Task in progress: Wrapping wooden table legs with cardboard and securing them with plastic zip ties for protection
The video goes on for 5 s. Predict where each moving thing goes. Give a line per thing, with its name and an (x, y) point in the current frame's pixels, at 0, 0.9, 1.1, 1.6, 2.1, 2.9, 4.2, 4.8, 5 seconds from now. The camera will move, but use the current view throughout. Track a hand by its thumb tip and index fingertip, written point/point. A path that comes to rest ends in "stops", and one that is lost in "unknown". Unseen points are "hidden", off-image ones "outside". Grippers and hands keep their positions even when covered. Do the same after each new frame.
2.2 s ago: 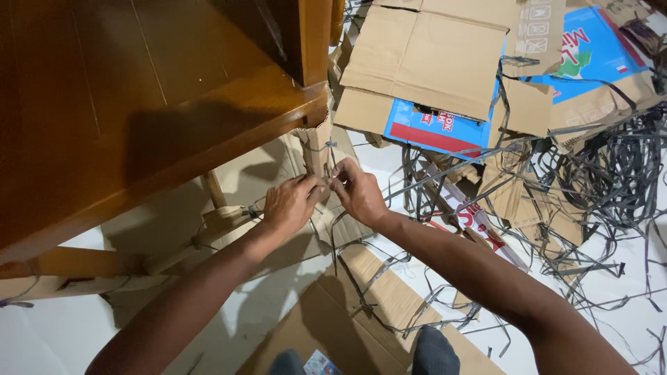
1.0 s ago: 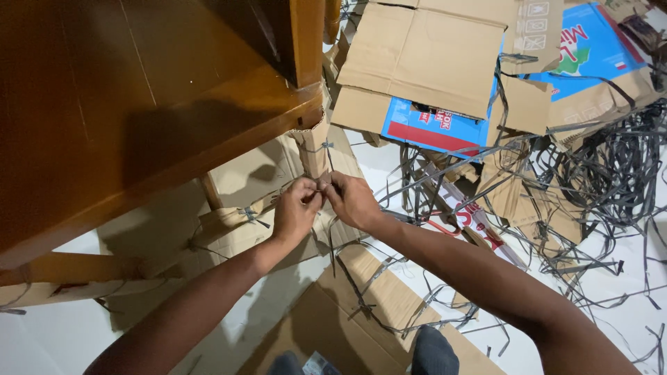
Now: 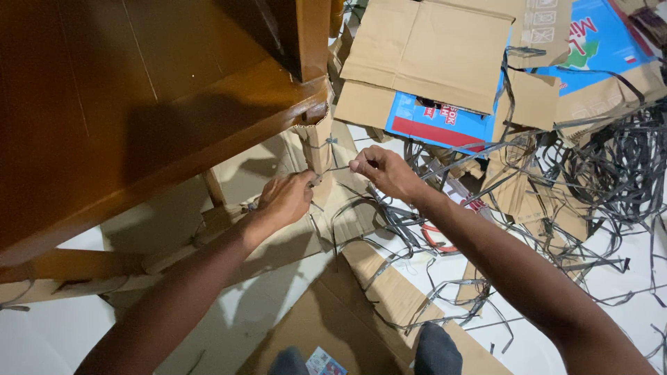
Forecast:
left hand: (308, 187)/(315, 182) (299, 177)/(305, 175) (298, 176)/(304, 174) (312, 196)/(313, 199) (313, 191)/(316, 191) (323, 188)/(333, 182) (321, 178)/(314, 180) (321, 179)/(317, 181) (325, 182)/(320, 181)
right hand: (352, 163)/(357, 172) (334, 171)/(334, 189) (332, 174)/(332, 191) (331, 180)/(333, 174) (343, 172)/(343, 182) (331, 183)/(332, 176) (339, 198)/(340, 192) (331, 182)/(333, 180) (330, 178)/(333, 172)

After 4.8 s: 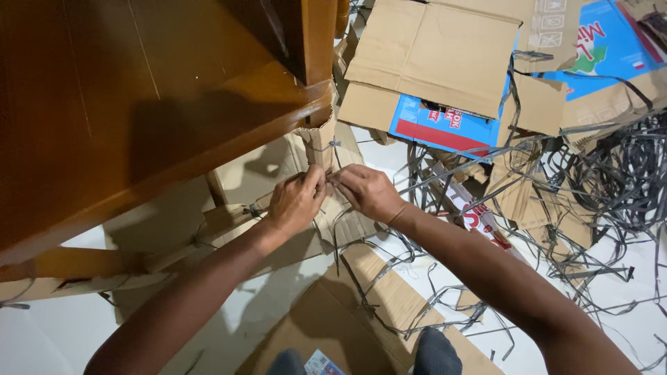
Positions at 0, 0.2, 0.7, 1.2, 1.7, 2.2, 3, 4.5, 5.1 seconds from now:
right hand: (333, 184)/(335, 182) (332, 180)/(334, 174) (334, 185)/(337, 186) (335, 186)/(343, 188) (332, 190)/(338, 190) (332, 186)/(335, 186) (332, 184)/(335, 187) (355, 194)/(349, 193) (362, 237)/(362, 233)

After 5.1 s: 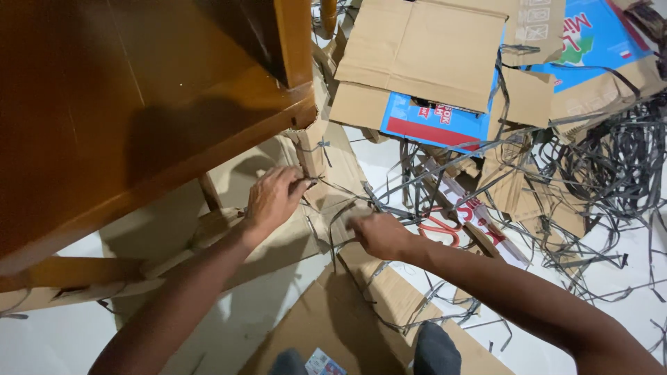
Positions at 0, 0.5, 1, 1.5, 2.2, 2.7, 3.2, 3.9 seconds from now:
left hand: (305, 184)/(298, 180) (323, 213)/(309, 203) (342, 180)/(319, 194) (337, 180)/(328, 167) (323, 185)/(308, 177) unknown
right hand: (355, 237)/(355, 232) (377, 251)/(379, 250) (392, 254)/(395, 256) (400, 252)/(398, 254) (410, 257)/(411, 260) (486, 243)/(488, 215) (581, 212)/(571, 201) (601, 234)/(589, 232)

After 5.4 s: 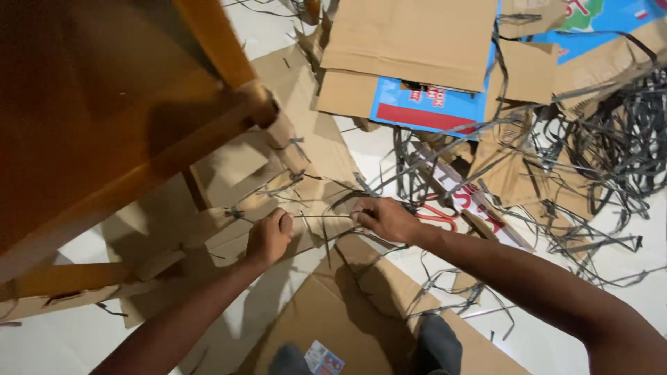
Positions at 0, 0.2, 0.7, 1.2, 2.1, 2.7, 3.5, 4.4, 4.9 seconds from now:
black plastic tie strip: (321, 216) (322, 205) (305, 191) (301, 193) (290, 199) (301, 201) (315, 204) (307, 193) (300, 197)
left hand: (289, 218)/(287, 229) (288, 223)/(283, 220) (302, 210)/(298, 216) (285, 189)/(284, 179) (288, 204)/(291, 204) (309, 205)/(307, 195) (314, 195)/(314, 196) (305, 205)/(304, 197) (299, 195)/(301, 196)
right hand: (354, 217)/(353, 217) (357, 194)/(358, 198) (316, 165)/(317, 170) (315, 170)/(326, 175) (285, 183)/(304, 165) (294, 181)/(306, 175) (317, 211)/(319, 209) (305, 187)/(310, 191) (303, 204)/(306, 199)

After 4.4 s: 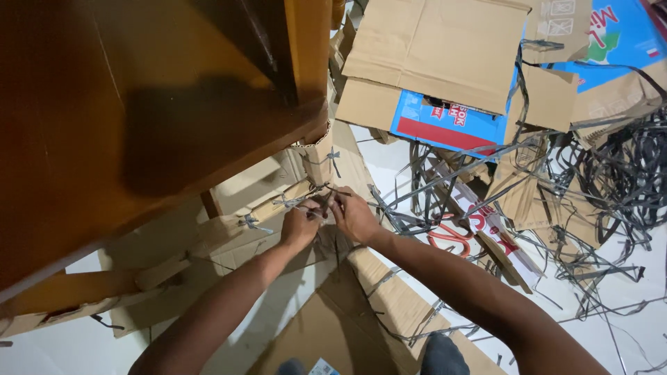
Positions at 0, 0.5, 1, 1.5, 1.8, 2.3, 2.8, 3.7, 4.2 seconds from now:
left hand: (322, 218)/(320, 208) (318, 207)/(318, 208) (323, 204)/(322, 204) (321, 205)/(322, 206) (317, 205)/(322, 205) (322, 205)/(323, 210) (324, 207)/(322, 204) (310, 212)/(307, 225) (314, 209)/(318, 220)
right hand: (329, 202)/(333, 205) (328, 219)/(330, 215) (338, 220)/(326, 203) (327, 204)/(329, 204) (328, 205)/(330, 203) (327, 201)/(330, 198) (325, 204)/(326, 205) (337, 205)/(333, 201) (357, 202)/(351, 195)

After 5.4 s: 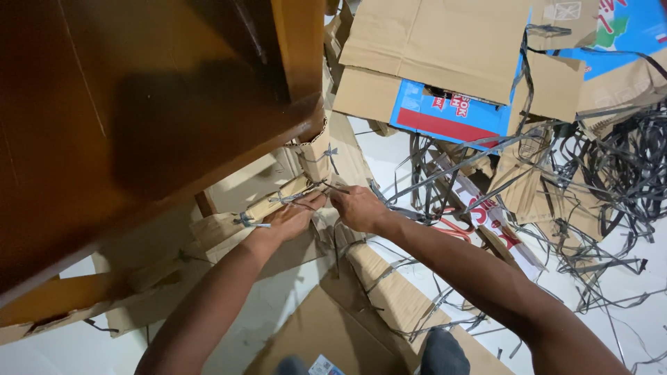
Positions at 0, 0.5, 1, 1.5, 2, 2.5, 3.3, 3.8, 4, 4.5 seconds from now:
left hand: (311, 211)/(329, 201) (317, 209)/(320, 208) (319, 205)/(320, 206) (319, 202)/(326, 196) (325, 201)/(314, 205) (330, 191)/(318, 199) (307, 194)/(308, 181) (321, 198)/(324, 205) stops
right hand: (336, 203)/(336, 205) (340, 200)/(341, 204) (335, 193)/(333, 193) (332, 197)/(329, 194) (337, 199)/(337, 198) (335, 199)/(335, 198) (329, 199)/(331, 200) (326, 198)/(327, 199) stops

